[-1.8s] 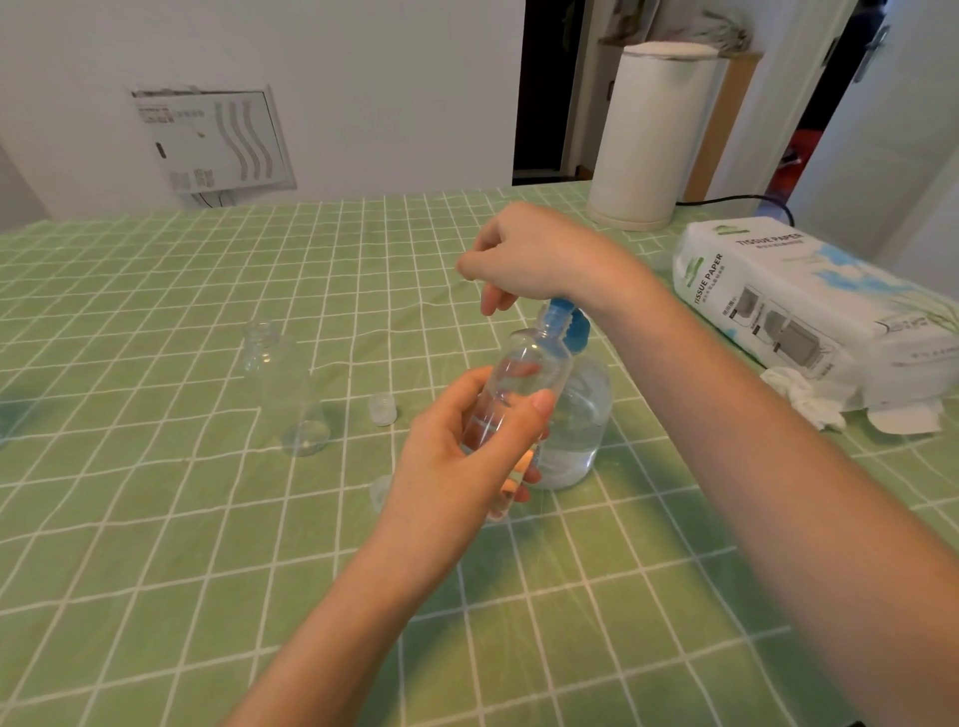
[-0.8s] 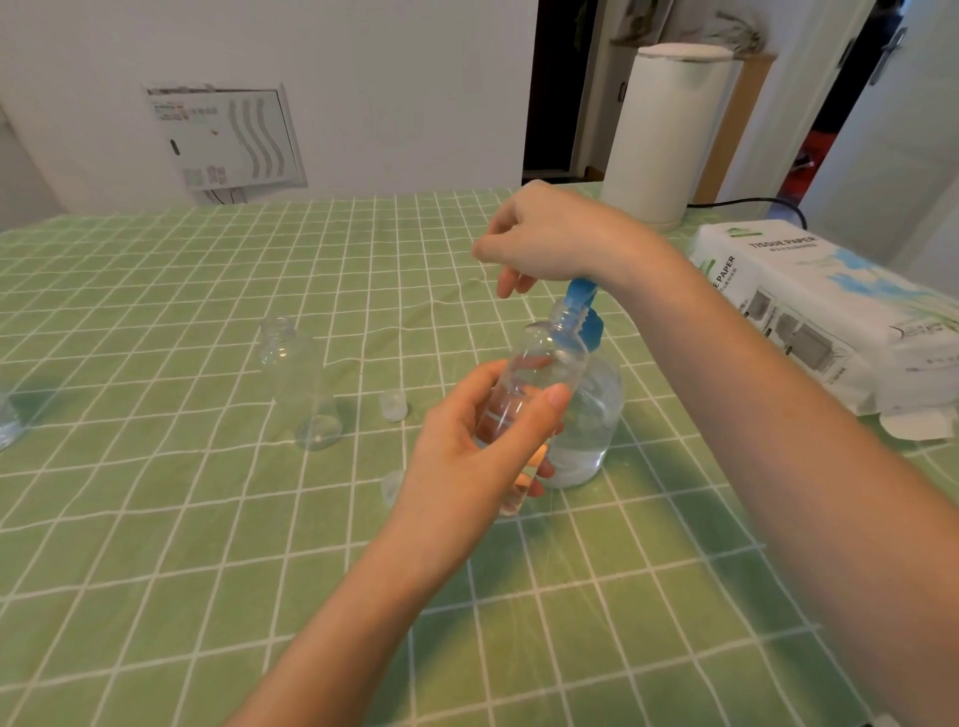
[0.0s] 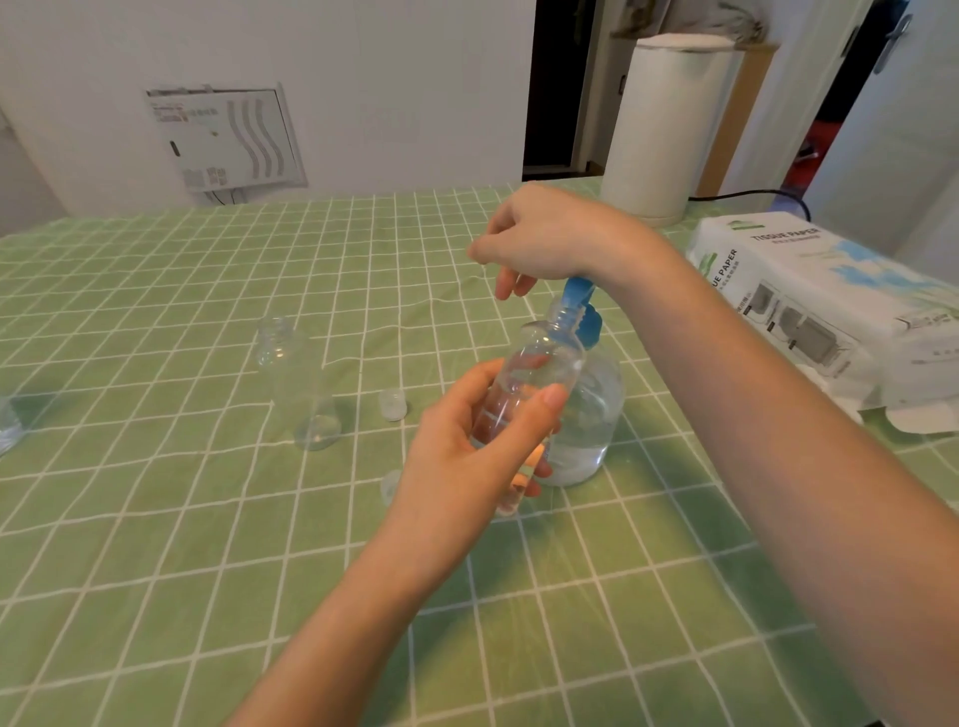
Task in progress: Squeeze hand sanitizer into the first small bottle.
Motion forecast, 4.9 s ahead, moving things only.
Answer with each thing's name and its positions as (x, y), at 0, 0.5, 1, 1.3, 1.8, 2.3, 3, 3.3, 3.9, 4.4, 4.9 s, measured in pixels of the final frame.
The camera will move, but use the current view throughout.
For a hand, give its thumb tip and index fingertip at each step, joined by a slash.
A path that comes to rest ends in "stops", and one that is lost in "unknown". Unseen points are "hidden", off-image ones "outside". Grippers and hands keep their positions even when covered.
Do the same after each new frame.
right hand: (473, 244)/(480, 264) (472, 262)/(483, 282) (472, 249)/(480, 267) (474, 269)/(484, 284) (471, 251)/(479, 271) (474, 257)/(482, 279) (475, 265)/(484, 284) (474, 244)/(480, 264) (474, 260)/(482, 282) (472, 255)/(479, 278) (469, 246)/(477, 269)

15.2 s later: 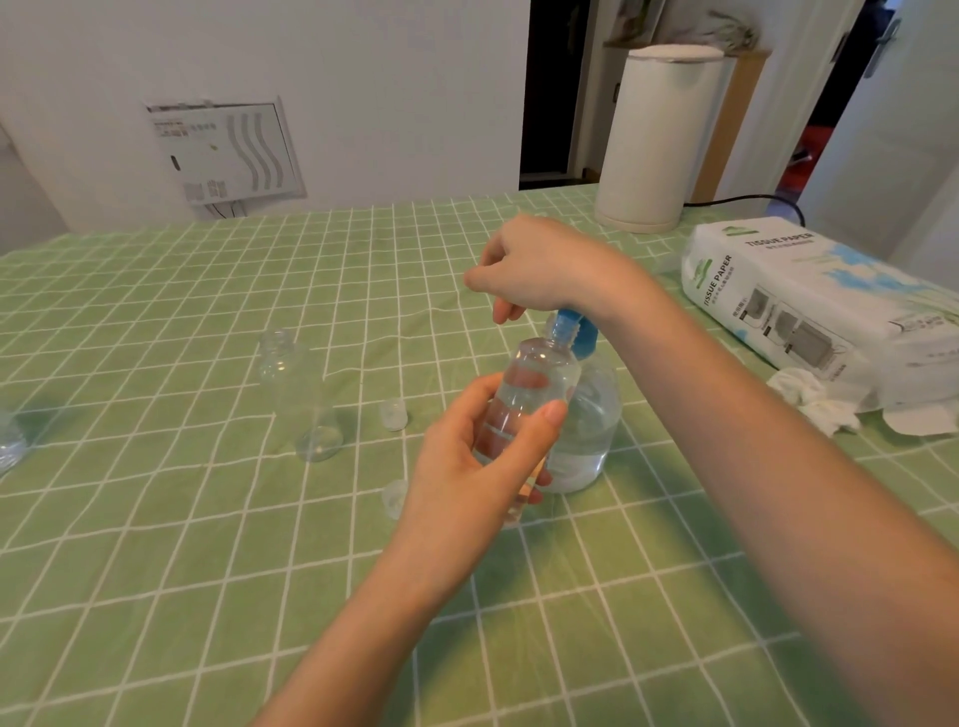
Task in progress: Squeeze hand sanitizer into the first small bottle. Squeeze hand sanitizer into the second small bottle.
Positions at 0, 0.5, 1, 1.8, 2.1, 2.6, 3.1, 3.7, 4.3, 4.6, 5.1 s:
small clear plastic bottle: (529, 418) (530, 415) (528, 408) (528, 395) (519, 414) (354, 504) (105, 508) (121, 481) stops
left hand: (568, 411)/(567, 392) (573, 402)/(569, 382) (568, 409)/(562, 373) (567, 400)/(533, 343) (556, 415)/(522, 355) (391, 528)/(371, 421) (134, 493)/(118, 442) (158, 482)/(127, 436) (219, 568)/(198, 531) (335, 429)/(225, 393) (346, 379)/(307, 349)
right hand: (468, 271)/(477, 290) (467, 264)/(475, 283) (469, 258)/(475, 281) (480, 241)/(473, 259) (522, 270)/(487, 282) (537, 276)/(505, 317) (541, 276)/(520, 341) (546, 273)/(524, 332) (547, 272)/(525, 333) (544, 271)/(525, 350) (545, 275)/(524, 345)

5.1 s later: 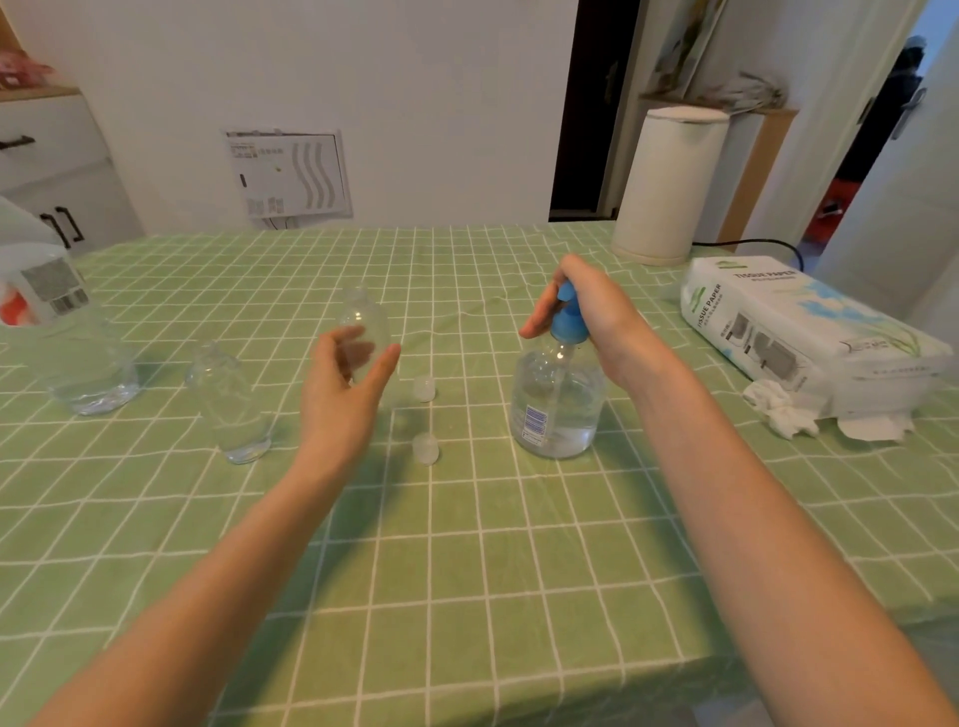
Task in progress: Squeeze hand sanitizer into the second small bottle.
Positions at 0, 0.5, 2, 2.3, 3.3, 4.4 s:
small clear plastic bottle: (364, 342) (531, 378) (532, 363) (534, 369) stops
left hand: (397, 344)/(368, 322) (555, 384)/(547, 366) (555, 357)/(556, 343) (558, 366)/(560, 350) stops
right hand: (553, 279)/(532, 326) (548, 279)/(530, 312) (522, 270)/(518, 298) (523, 278)/(523, 305) (521, 288)/(519, 313) (516, 283)/(515, 303)

